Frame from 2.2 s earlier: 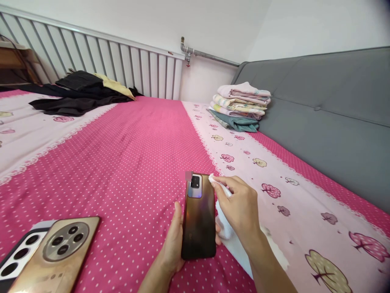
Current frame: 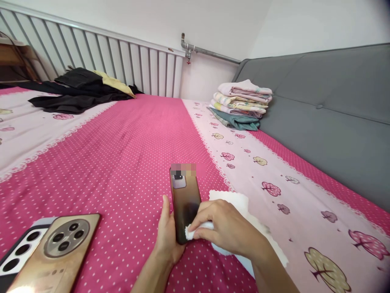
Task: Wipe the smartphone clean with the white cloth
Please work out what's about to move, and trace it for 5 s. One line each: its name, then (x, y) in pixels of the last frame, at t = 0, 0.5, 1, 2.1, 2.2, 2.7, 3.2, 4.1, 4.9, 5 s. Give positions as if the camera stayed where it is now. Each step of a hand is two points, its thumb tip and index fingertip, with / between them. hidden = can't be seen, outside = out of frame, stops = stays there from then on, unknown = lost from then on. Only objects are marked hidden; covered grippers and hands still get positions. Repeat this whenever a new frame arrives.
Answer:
smartphone with brown iridescent back: (186, 203) (185, 199) (193, 203) (200, 207) (196, 208) (179, 204) (161, 197) (166, 200) hidden hidden
white cleaning cloth: (202, 230) (203, 220) (209, 209) (225, 209) (222, 209) (209, 222) (198, 227) (189, 232) (190, 231) (191, 228)
left hand: (172, 195)/(199, 198) (180, 196)/(196, 196) (189, 204)/(197, 192) (208, 231)/(211, 210) (198, 222)/(203, 202) (172, 199)/(184, 195) (145, 193)/(171, 181) (139, 199)/(179, 188) unknown
right hand: (195, 231)/(187, 233) (188, 217)/(180, 218) (198, 199)/(191, 191) (222, 178)/(211, 173) (217, 180)/(206, 178) (201, 195)/(206, 213) (191, 204)/(195, 219) (183, 217)/(180, 211) (181, 218)/(177, 215) (182, 215)/(179, 212)

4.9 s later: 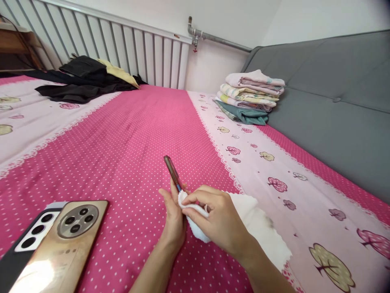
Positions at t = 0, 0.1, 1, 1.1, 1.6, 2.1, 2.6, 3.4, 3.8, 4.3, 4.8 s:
smartphone with brown iridescent back: hidden hidden (196, 204) (200, 204) (197, 189) (198, 194) stops
white cleaning cloth: (195, 220) (197, 218) (207, 211) (210, 207) (222, 193) (223, 199) (224, 206) (223, 204) (224, 208) (225, 205) (230, 205)
right hand: (187, 207)/(182, 204) (188, 204)/(184, 201) (199, 195)/(192, 187) (204, 189)/(198, 181) (222, 183)/(217, 173) (223, 175)/(215, 167) (226, 180)/(217, 175) (223, 176)/(216, 171) (227, 180)/(221, 180) (225, 174)/(221, 168) (223, 174)/(220, 173)

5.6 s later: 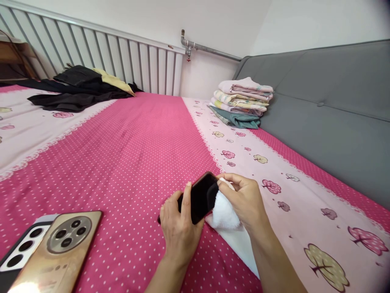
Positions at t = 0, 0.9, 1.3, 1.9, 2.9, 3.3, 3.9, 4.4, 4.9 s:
smartphone with brown iridescent back: (195, 201) (196, 201) (192, 195) (196, 208) (197, 232) (194, 227) (186, 215) (198, 226) (195, 222)
white cleaning cloth: (224, 210) (224, 209) (221, 208) (223, 207) (205, 216) (203, 231) (228, 245) (210, 213) (216, 221)
left hand: (197, 206)/(188, 185) (196, 206)/(188, 185) (196, 203)/(177, 180) (182, 193)/(203, 200) (189, 194)/(204, 199) (180, 192)/(204, 205) (165, 189)/(201, 199) (185, 192)/(208, 197) (178, 191)/(205, 194)
right hand: (217, 182)/(215, 179) (215, 181)/(214, 180) (213, 181)/(207, 175) (216, 177)/(211, 174) (197, 187)/(194, 187) (185, 212)/(180, 213) (213, 224)/(205, 234) (206, 185)/(198, 182) (210, 189)/(204, 191)

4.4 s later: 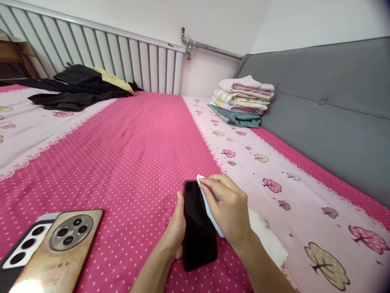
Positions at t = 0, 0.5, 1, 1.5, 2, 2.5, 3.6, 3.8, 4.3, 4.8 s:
smartphone with brown iridescent back: (199, 225) (195, 220) (191, 216) (186, 213) stops
white cleaning cloth: (211, 212) (216, 219) (216, 231) (222, 271) (227, 231) (231, 208) (232, 218) (229, 246) stops
left hand: (185, 191)/(209, 195) (179, 189)/(206, 192) (174, 188)/(202, 192) (165, 186)/(203, 199) (164, 186)/(198, 194) stops
right hand: (207, 184)/(199, 180) (211, 188)/(205, 189) (208, 207)/(199, 212) (210, 262)/(198, 273) (215, 211)/(208, 220) (235, 176)/(227, 174) (225, 190)/(219, 190) (221, 202)/(217, 203) (209, 217)/(208, 202) (207, 207)/(202, 200)

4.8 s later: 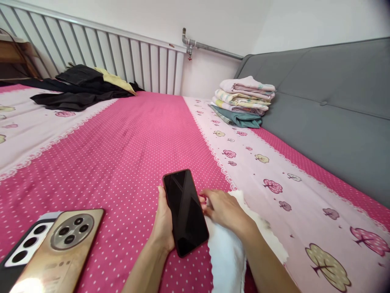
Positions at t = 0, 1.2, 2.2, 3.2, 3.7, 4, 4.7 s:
white cleaning cloth: (227, 248) (228, 247) (228, 246) (223, 239) stops
right hand: (207, 207)/(203, 200) (218, 205)/(213, 211) stops

